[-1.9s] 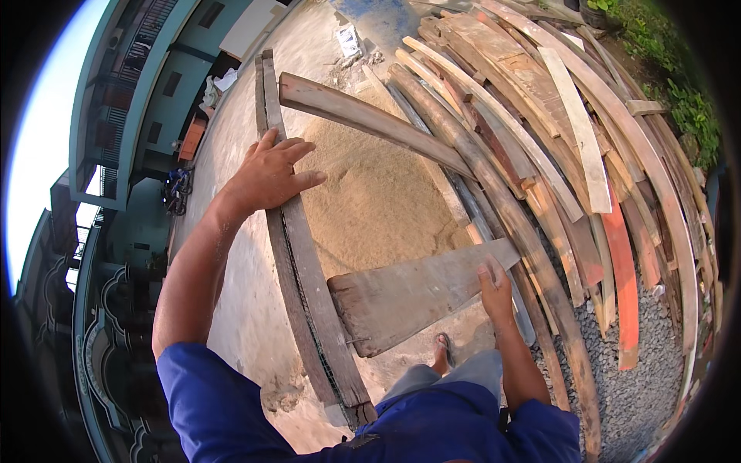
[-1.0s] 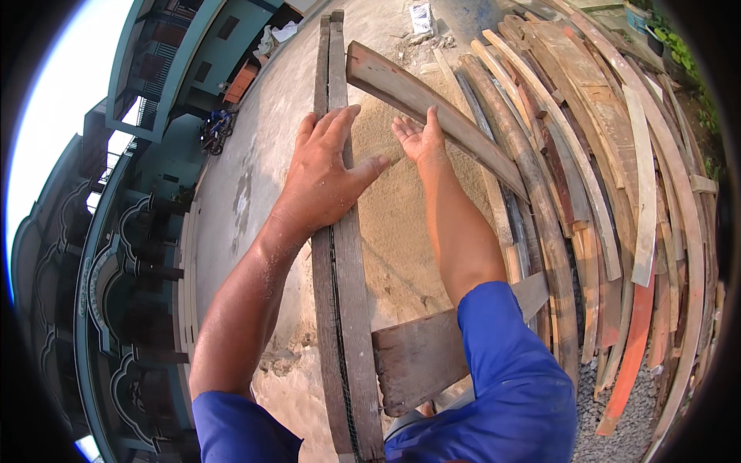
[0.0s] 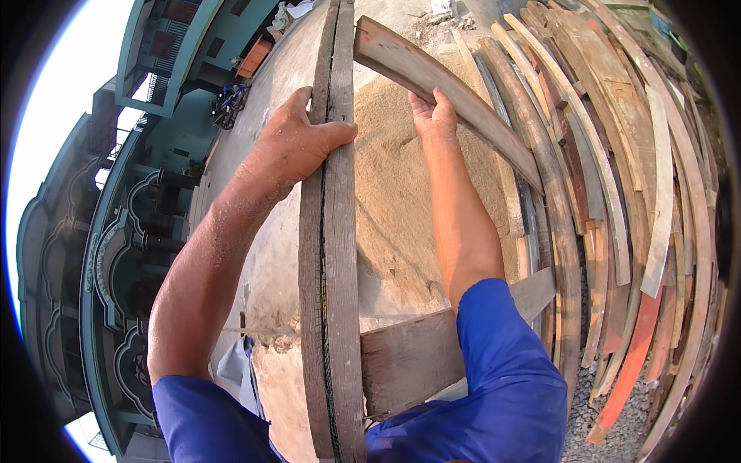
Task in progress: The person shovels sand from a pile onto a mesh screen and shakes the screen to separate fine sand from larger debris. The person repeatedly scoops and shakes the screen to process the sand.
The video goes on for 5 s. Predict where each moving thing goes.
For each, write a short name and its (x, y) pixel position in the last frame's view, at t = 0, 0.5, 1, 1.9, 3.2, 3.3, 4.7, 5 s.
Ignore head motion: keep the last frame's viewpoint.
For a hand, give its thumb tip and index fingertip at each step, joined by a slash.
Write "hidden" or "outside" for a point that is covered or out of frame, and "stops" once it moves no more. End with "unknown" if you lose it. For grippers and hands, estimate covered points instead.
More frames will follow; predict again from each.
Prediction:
wood-framed mesh screen: (326, 226) (335, 228) (317, 265) (314, 259) (308, 224) (311, 222) (351, 227) (351, 227)
wide grey plank: (446, 350) (446, 350) (442, 329) (442, 361) (472, 349) stops
grey plank with reddish edge: (457, 95) (457, 94) (482, 121) stops
left hand: (349, 129)/(311, 100) (356, 124)/(321, 105) (360, 123)/(337, 99) (364, 125)/(328, 96) (360, 123)/(342, 92) (357, 123)/(344, 95) outside (403, 440)/(416, 416)
right hand: (437, 87)/(433, 89) (439, 85)/(432, 89) (397, 295)/(398, 279) (443, 340)/(453, 311) (556, 346)/(554, 343) (542, 372)/(543, 371) (489, 443)/(489, 441) (498, 447)/(497, 444)

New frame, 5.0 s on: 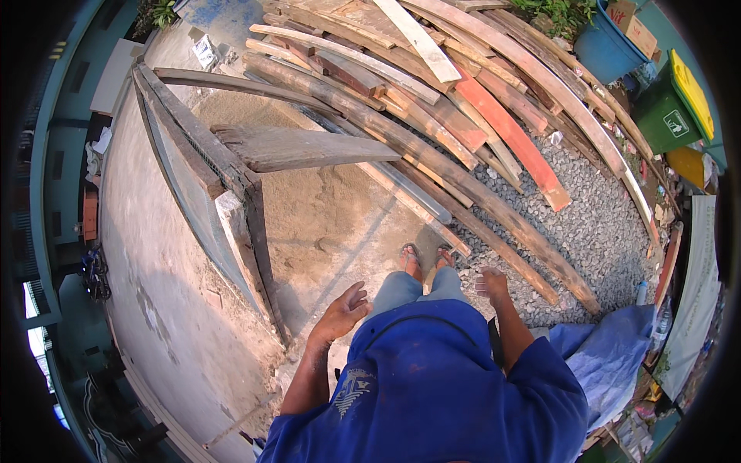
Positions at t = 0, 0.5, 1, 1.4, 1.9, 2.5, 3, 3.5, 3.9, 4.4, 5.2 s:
short thin white plank: (419, 35) (419, 35) (419, 35) (419, 35) (419, 35) (419, 35) (419, 35) (433, 7) (463, 22) stops
wide tan board: (353, 19) (353, 19) (353, 19) (353, 19) (353, 19) (353, 19) (353, 19) (353, 19) (353, 19) (387, 22) (383, 14)
left hand: (371, 305)/(363, 284) (404, 307)/(394, 290) (408, 293)/(402, 281) (399, 279)/(394, 270) unknown
right hand: (484, 270)/(482, 272) (498, 293)/(496, 295) (459, 293)/(465, 287) (458, 286)/(464, 284) (457, 260)/(463, 255) (476, 188)/(482, 193) (458, 91)/(457, 107) (493, 43)/(493, 54) (443, 53)/(445, 66) (428, 52)/(429, 55) (457, 65)/(453, 69)

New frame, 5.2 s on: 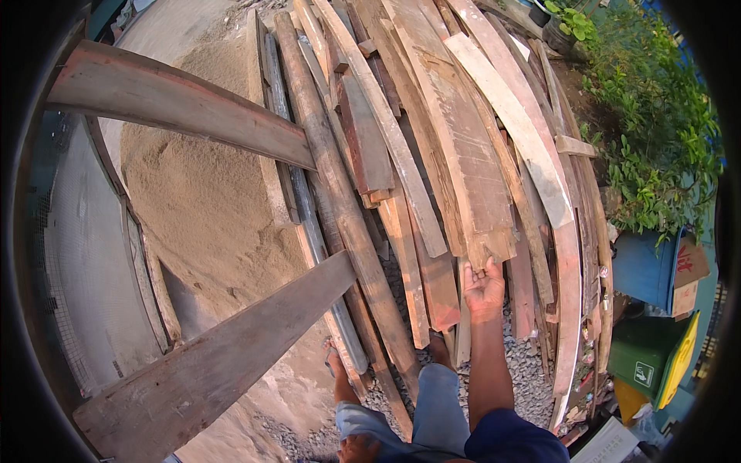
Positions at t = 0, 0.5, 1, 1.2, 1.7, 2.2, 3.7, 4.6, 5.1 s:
wide tan board: (461, 127) (496, 132) (498, 157) stops
plank with dark brown stain: hidden (446, 118) (446, 118) (441, 148) (441, 162) (460, 128) (300, 450) outside (306, 459)
left hand: (378, 446)/(369, 437) (371, 446)/(369, 437) (380, 445)/(369, 439) (381, 447)/(370, 443) (384, 448)/(375, 445) (377, 447)/(367, 441) (268, 430)/(267, 417) (379, 460)/(377, 436) (332, 435)/(328, 415)
right hand: (492, 257)/(484, 255) (533, 261)/(513, 265) (479, 247)/(488, 238) (454, 208)/(477, 187) (446, 202)/(468, 188) (499, 188)/(505, 189) (403, 426)/(408, 412) outside outside

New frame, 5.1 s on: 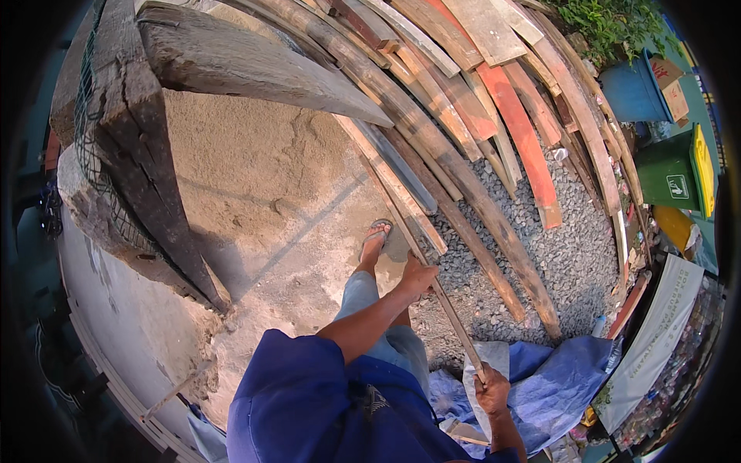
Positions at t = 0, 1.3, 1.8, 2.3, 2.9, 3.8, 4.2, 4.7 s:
plank with dark brown stain: (428, 272) (402, 192) (403, 192) (406, 193) (406, 188) (379, 173) stops
left hand: (437, 266)/(422, 250) (401, 172)/(390, 173) (404, 174)/(398, 176) (404, 173)/(400, 176) (413, 170)/(389, 172) (349, 367)/(350, 362) (369, 387)/(369, 382) (320, 403)/(324, 397)
right hand: (478, 377)/(483, 364) (445, 259)/(455, 246) (448, 257)/(454, 248) (449, 255)/(454, 247) (445, 251)/(458, 235) (450, 325)/(453, 323) (396, 300)/(398, 297) (326, 339)/(327, 336)

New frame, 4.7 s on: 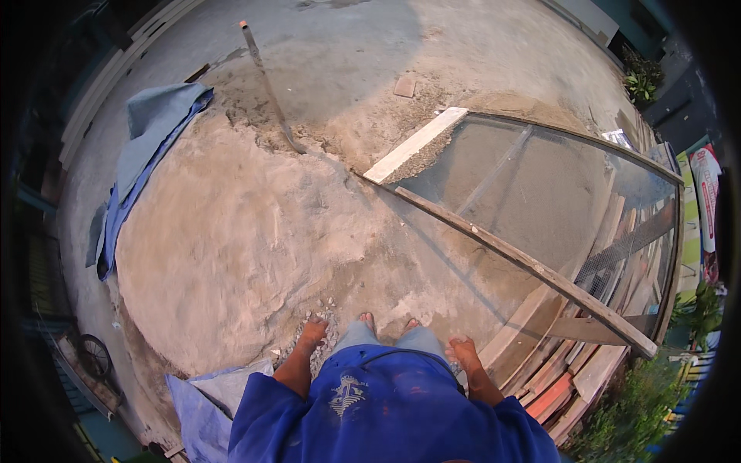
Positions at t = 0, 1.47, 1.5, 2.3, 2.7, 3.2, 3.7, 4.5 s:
shovel with orange grip: (270, 90) (262, 89) (263, 89) (266, 96) (247, 91) (309, 270) (392, 351) (379, 324)
left hand: (329, 322)/(328, 321) (243, 24)/(237, 29) (246, 23)/(239, 28) (255, 49)/(252, 51) (217, 60)/(210, 57) (259, 396)/(237, 380) (386, 462)/outside (383, 428)/(385, 430)
right hand: (452, 340)/(450, 339) (437, 288)/(436, 294) (435, 287)/(434, 293) (432, 244)/(435, 248) (385, 181)/(382, 189) (316, 206)/(307, 222) (370, 337)/(374, 337) (355, 308)/(359, 308)

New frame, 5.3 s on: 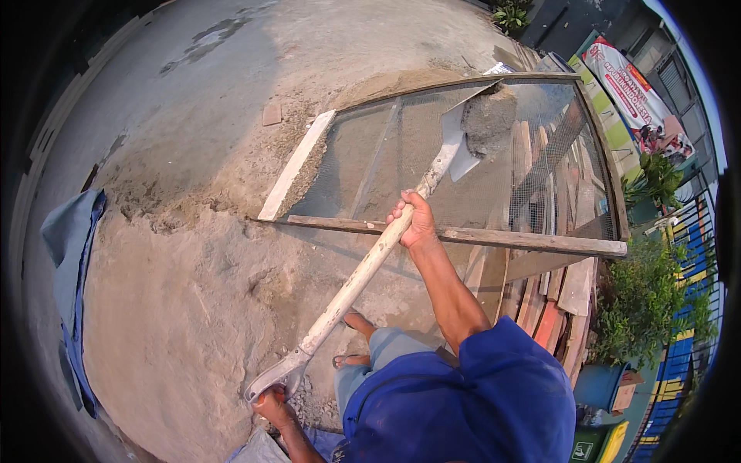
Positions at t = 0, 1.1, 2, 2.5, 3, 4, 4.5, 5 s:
shovel with orange grip: (391, 237) (333, 360) (323, 341) (312, 325) (447, 221) (354, 370) (348, 358) (331, 407)
left hand: (268, 384)/(269, 383) outside (387, 443)/(391, 443) outside (297, 390)/(295, 383) (456, 460)/(458, 460) (457, 427)/(462, 419) outside
right hand: (402, 193)/(406, 196) (317, 366)/(321, 364) (305, 334)/(309, 334) (295, 316)/(299, 318) (475, 184)/(471, 197) (327, 364)/(332, 362) (326, 348)/(316, 335) (312, 381)/(304, 363)

